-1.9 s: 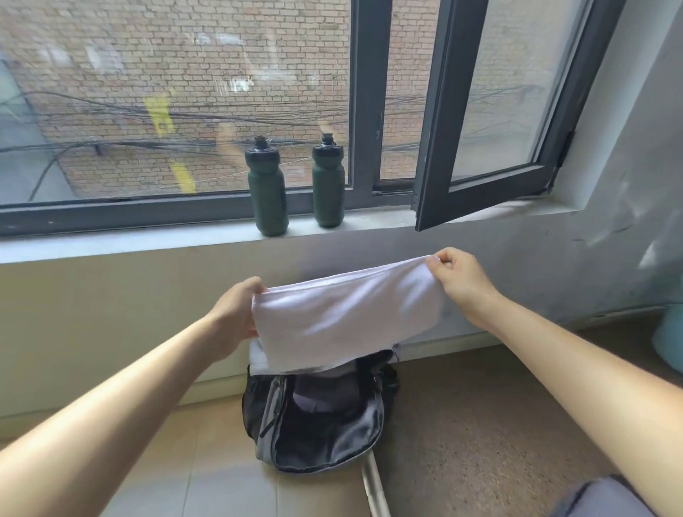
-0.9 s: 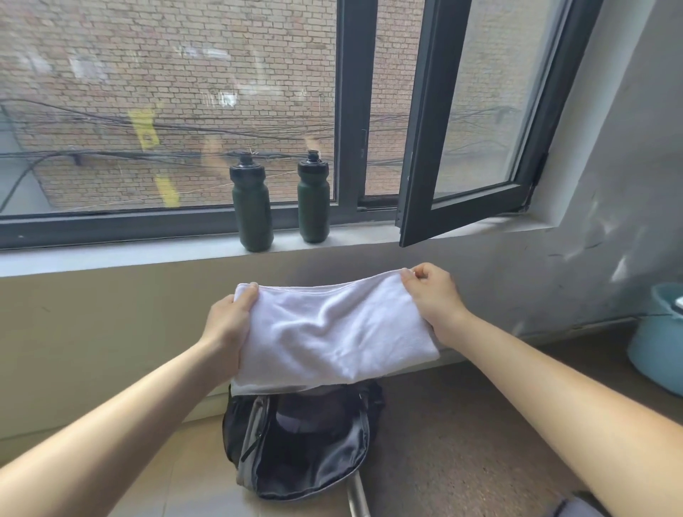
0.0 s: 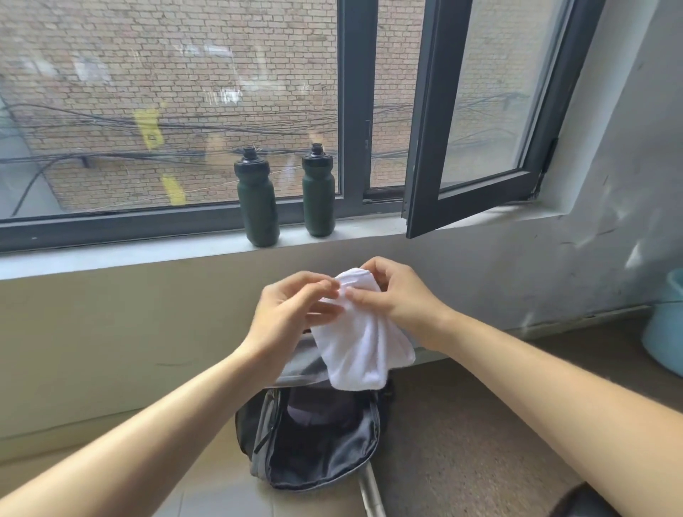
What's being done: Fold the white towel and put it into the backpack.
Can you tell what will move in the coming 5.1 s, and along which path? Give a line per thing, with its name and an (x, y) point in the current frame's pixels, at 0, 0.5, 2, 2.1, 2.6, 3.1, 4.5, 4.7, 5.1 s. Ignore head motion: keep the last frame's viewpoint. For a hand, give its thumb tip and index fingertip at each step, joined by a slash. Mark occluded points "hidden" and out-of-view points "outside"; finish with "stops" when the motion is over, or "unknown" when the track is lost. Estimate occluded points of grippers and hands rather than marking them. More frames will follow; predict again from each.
white towel: (360, 336) (341, 332) (348, 296) (350, 293) (355, 290) (343, 335) (322, 390) (336, 354) (329, 367)
gray and black backpack: (314, 421) (314, 421) (314, 421) (314, 421) (314, 421) (314, 421) (311, 374) (313, 376) (311, 370)
left hand: (330, 284)/(338, 288) (327, 309)/(324, 295) (329, 315)/(319, 268) (334, 312)/(325, 269) (321, 300)/(317, 279) (348, 331)/(370, 329) (300, 405)/(320, 367) (303, 376)/(323, 344) (331, 387)/(331, 359)
right hand: (342, 292)/(355, 286) (356, 286)/(356, 278) (374, 268)/(368, 270) (376, 267)/(369, 269) (382, 273)/(371, 277) (359, 292)/(344, 279) (339, 320)/(316, 291) (335, 316)/(315, 288) (333, 317)/(316, 288)

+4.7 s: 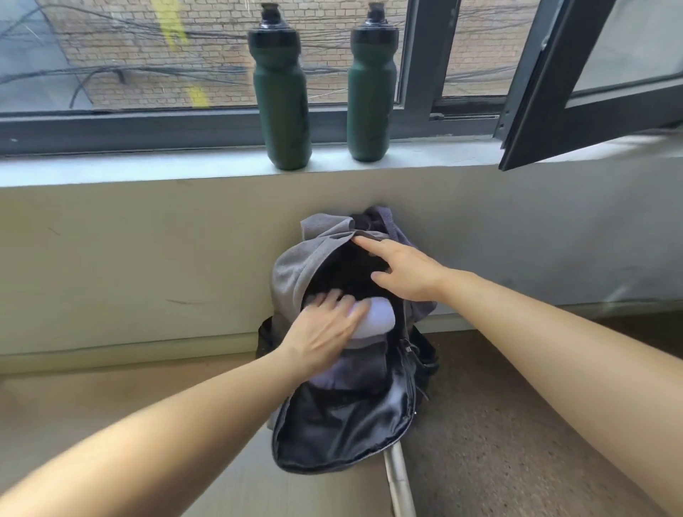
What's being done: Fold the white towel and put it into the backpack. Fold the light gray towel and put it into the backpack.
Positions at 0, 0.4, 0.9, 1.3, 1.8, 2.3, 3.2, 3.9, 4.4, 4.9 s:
white towel: (372, 318) (361, 328) (356, 339) (356, 339) (356, 339) (356, 339) (356, 339) (356, 339) hidden hidden
light gray towel: (326, 225) (326, 225) (326, 225) (326, 225) (346, 248) (302, 134) hidden (512, 503) (499, 487) outside
gray and black backpack: (344, 357) (342, 348) (349, 364) (355, 357) (348, 359) (346, 376) outside stops
left hand: (329, 339)/(357, 303) (362, 351)/(365, 318) (362, 318)/(364, 315) (341, 254)/(338, 215) (333, 250)/(326, 256) (214, 38)/(227, 57) (395, 371)/(391, 346) (378, 353)/(365, 362) (438, 399)/(353, 381) (366, 280)/(395, 279)
right hand: (377, 272)/(353, 232) (374, 273)/(355, 233) (382, 288)/(358, 249) (408, 269)/(413, 271) (403, 278)/(391, 261) (408, 276)/(397, 255) (443, 202)/(409, 226) (520, 225)/(508, 245) (537, 186)/(497, 201) (414, 315)/(392, 254)

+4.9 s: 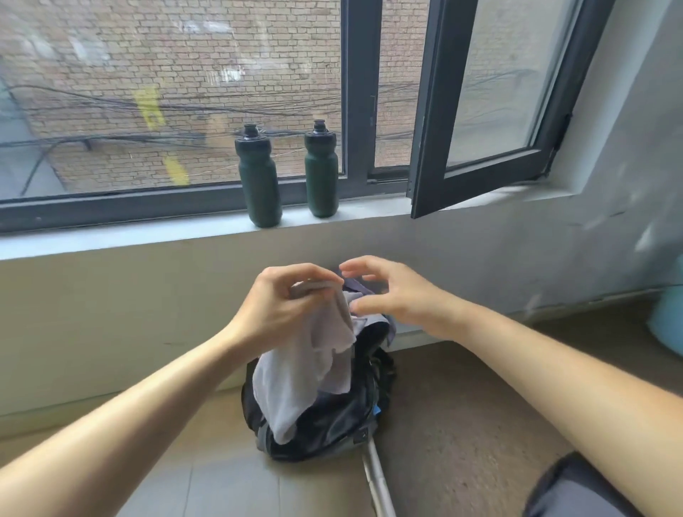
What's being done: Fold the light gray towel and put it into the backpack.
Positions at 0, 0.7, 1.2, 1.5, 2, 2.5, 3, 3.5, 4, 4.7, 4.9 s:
light gray towel: (304, 357) (343, 356) (343, 345) (341, 347) (343, 370) (324, 353) (335, 369) (340, 363) (340, 365) (346, 372) (359, 354)
left hand: (323, 291)/(338, 288) (271, 363)/(255, 359) (214, 311)/(205, 327) (248, 299)/(243, 312) (338, 277)/(344, 306) (311, 263)/(330, 271) (326, 278)/(337, 275) (325, 269)/(337, 270) (332, 272)/(342, 265) (336, 283)/(336, 271) (330, 301)/(323, 287)
right hand: (350, 307)/(337, 275) (383, 276)/(403, 290) (437, 301)/(445, 307) (404, 300)/(412, 316) (364, 258)/(338, 276) (346, 282)/(333, 241) (345, 290)/(325, 268) (346, 264)/(348, 267) (340, 271)/(343, 281) (346, 276)/(342, 281) (357, 251)/(355, 261)

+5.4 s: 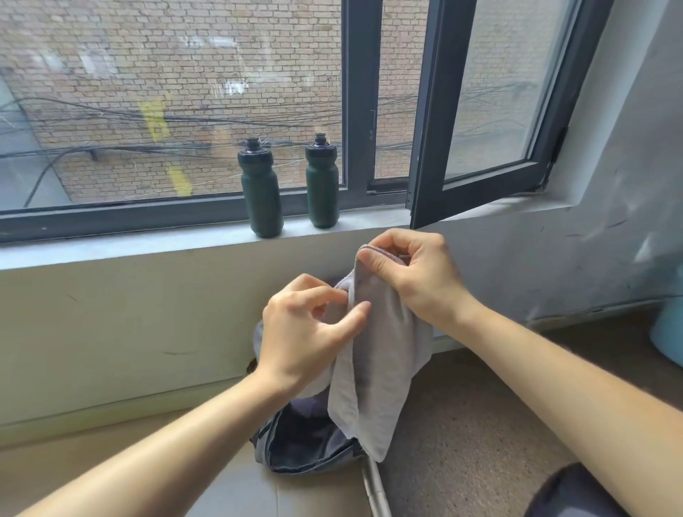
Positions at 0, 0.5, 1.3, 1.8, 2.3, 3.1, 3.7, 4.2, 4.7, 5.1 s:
light gray towel: (379, 352) (388, 337) (355, 323) (335, 323) (338, 323) (342, 370) (361, 368) (359, 342) (380, 323) (399, 324)
left hand: (364, 303)/(354, 305) (356, 336)/(345, 350) (268, 280)/(267, 272) (246, 271)/(250, 269) (254, 265)/(252, 269) (341, 284)/(342, 291) (347, 316)/(342, 307) (316, 366)/(325, 359) (342, 377)/(354, 374) (363, 426)/(376, 385)
right hand: (362, 253)/(365, 258) (385, 229)/(385, 236) (446, 249)/(449, 258) (434, 264)/(436, 271) (424, 250)/(425, 263) (342, 303)/(341, 274) (353, 282)/(361, 285) (372, 264)/(379, 265) (398, 252)/(401, 251) (423, 243)/(427, 243)

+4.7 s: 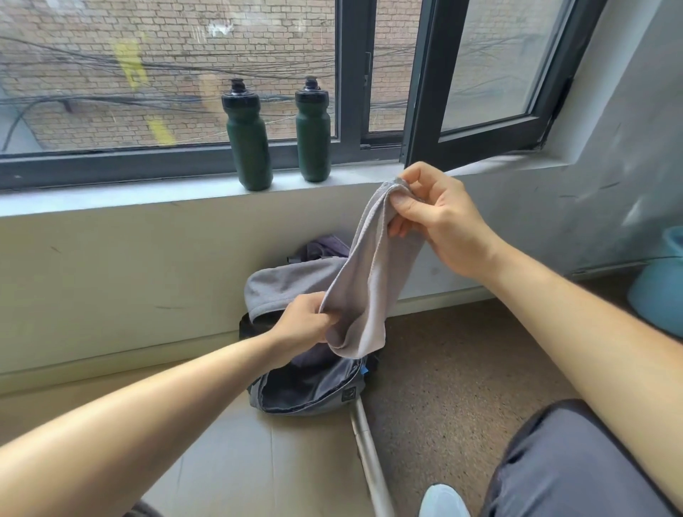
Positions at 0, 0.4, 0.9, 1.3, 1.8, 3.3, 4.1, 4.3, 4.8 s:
light gray towel: (369, 272) (388, 273) (395, 266) (392, 261) (379, 279) (355, 264) (347, 285) (345, 288) (345, 293)
left hand: (332, 325)/(344, 322) (351, 369)/(364, 333) (369, 359)/(355, 308) (369, 347)/(351, 312) (300, 328)/(306, 323) (301, 237)/(300, 263) (307, 238)/(314, 252) (325, 242)/(333, 252) (321, 228)/(339, 252)
right hand: (389, 198)/(392, 198) (415, 190)/(419, 190) (431, 185)/(429, 182) (433, 179)/(433, 178) (443, 207)/(446, 209) (426, 208)/(425, 215) (377, 214)/(384, 226) (344, 222)/(351, 230) (326, 259)/(337, 243)

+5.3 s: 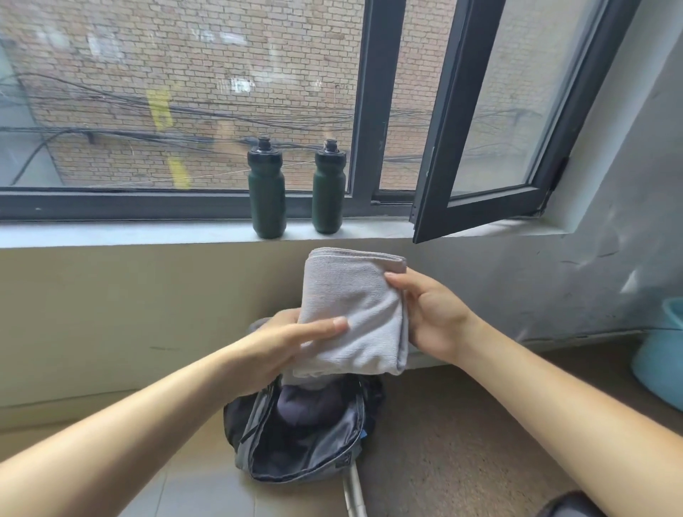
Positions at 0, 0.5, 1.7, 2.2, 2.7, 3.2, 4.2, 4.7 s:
light gray towel: (352, 312) (358, 327) (356, 321) (321, 335) (314, 411) (328, 362) (316, 378) (316, 378)
gray and black backpack: (303, 418) (303, 418) (303, 418) (303, 418) (303, 418) (303, 341) (311, 332) (300, 332)
left hand: (351, 327)/(351, 324) (342, 332)/(335, 292) (339, 291)/(360, 310) (328, 356)/(319, 329) (288, 413)/(294, 394) (296, 384)/(312, 360) (313, 357)/(319, 351) (292, 356)/(297, 347)
right hand: (382, 279)/(362, 269) (370, 294)/(388, 301) (372, 286)/(360, 286) (354, 319)/(357, 308) (349, 391)/(336, 373) (322, 322)/(315, 303) (352, 343)/(333, 352) (358, 313)/(347, 316)

